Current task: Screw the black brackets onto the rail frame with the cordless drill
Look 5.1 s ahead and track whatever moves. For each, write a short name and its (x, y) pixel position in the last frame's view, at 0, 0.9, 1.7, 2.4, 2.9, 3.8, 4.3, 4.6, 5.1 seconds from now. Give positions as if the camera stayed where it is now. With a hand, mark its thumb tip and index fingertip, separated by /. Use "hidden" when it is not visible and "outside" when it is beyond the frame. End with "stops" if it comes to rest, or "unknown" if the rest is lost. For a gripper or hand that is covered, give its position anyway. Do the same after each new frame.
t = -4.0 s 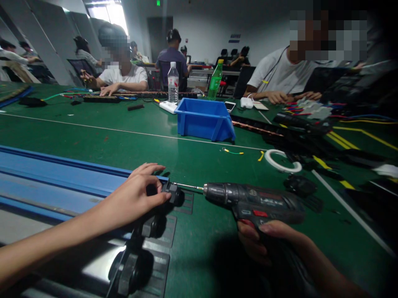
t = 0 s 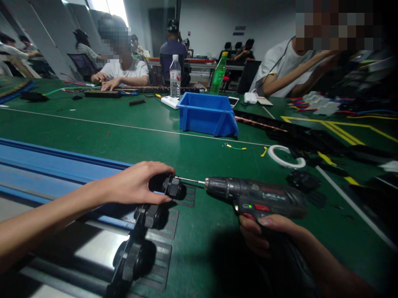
right hand: (263, 219)/(254, 227) (262, 217)/(253, 223) (259, 213)/(257, 228) (257, 213)/(255, 227) (259, 215)/(253, 224) (259, 213)/(252, 218) stops

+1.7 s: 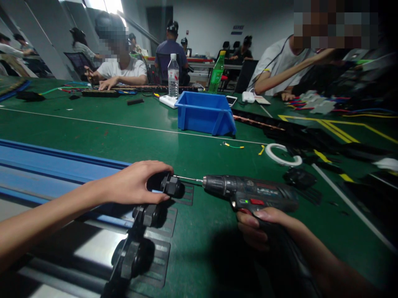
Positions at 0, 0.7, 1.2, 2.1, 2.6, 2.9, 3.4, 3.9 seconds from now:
right hand: (256, 210)/(254, 225) (255, 211)/(253, 223) (256, 212)/(250, 221) (256, 210)/(250, 215) stops

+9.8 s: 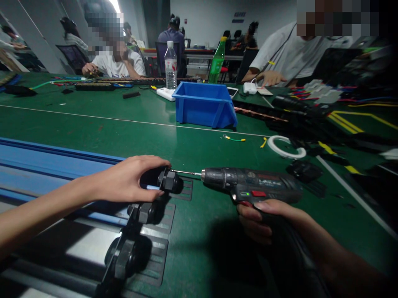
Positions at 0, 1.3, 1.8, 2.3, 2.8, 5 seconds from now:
right hand: (257, 202)/(256, 217) (258, 201)/(253, 209) (257, 201)/(251, 208) (258, 202)/(252, 210) (256, 202)/(253, 217) unknown

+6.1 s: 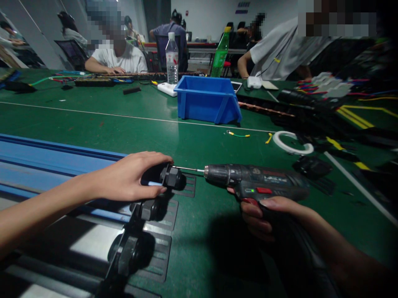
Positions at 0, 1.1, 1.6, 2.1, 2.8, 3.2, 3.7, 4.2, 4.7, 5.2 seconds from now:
left hand: (165, 187)/(174, 163) (164, 187)/(173, 162) (164, 186)/(173, 162) (165, 187)/(173, 162) (168, 187)/(174, 163) (167, 188)/(173, 162) (167, 188)/(174, 160) (170, 191)/(174, 169) (170, 184)/(175, 171) (170, 189)/(175, 164)
right hand: (263, 199)/(241, 191) (262, 199)/(243, 195) (261, 200)/(240, 192) (263, 201)/(238, 192) (261, 198)/(243, 195) (264, 198)/(238, 192) (266, 201)/(253, 202) (266, 199)/(244, 192) (268, 200)/(256, 200) (266, 200)/(249, 196)

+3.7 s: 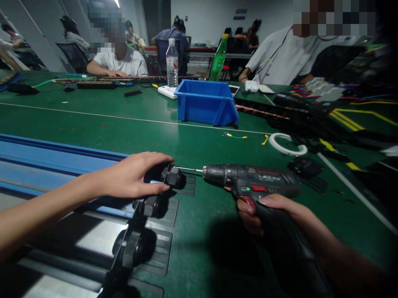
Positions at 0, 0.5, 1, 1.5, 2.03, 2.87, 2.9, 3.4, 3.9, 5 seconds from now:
black and red cordless drill: (262, 190) (264, 190) (265, 190) (264, 190) (264, 190) (277, 228) (279, 243) hidden hidden (281, 200)
left hand: (169, 187)/(175, 160) (171, 189)/(175, 169) (171, 182)/(175, 170) (171, 187)/(176, 164) (170, 189)/(176, 168) (383, 231)/(353, 215) outside/(386, 226) (358, 204)/(372, 207) outside (175, 158)/(176, 155)
right hand: (261, 197)/(249, 199) (261, 196)/(241, 189) (263, 197)/(252, 197) (261, 197)/(246, 193) (258, 197)/(236, 188) (263, 191)/(251, 189) (263, 191)/(251, 189) unknown

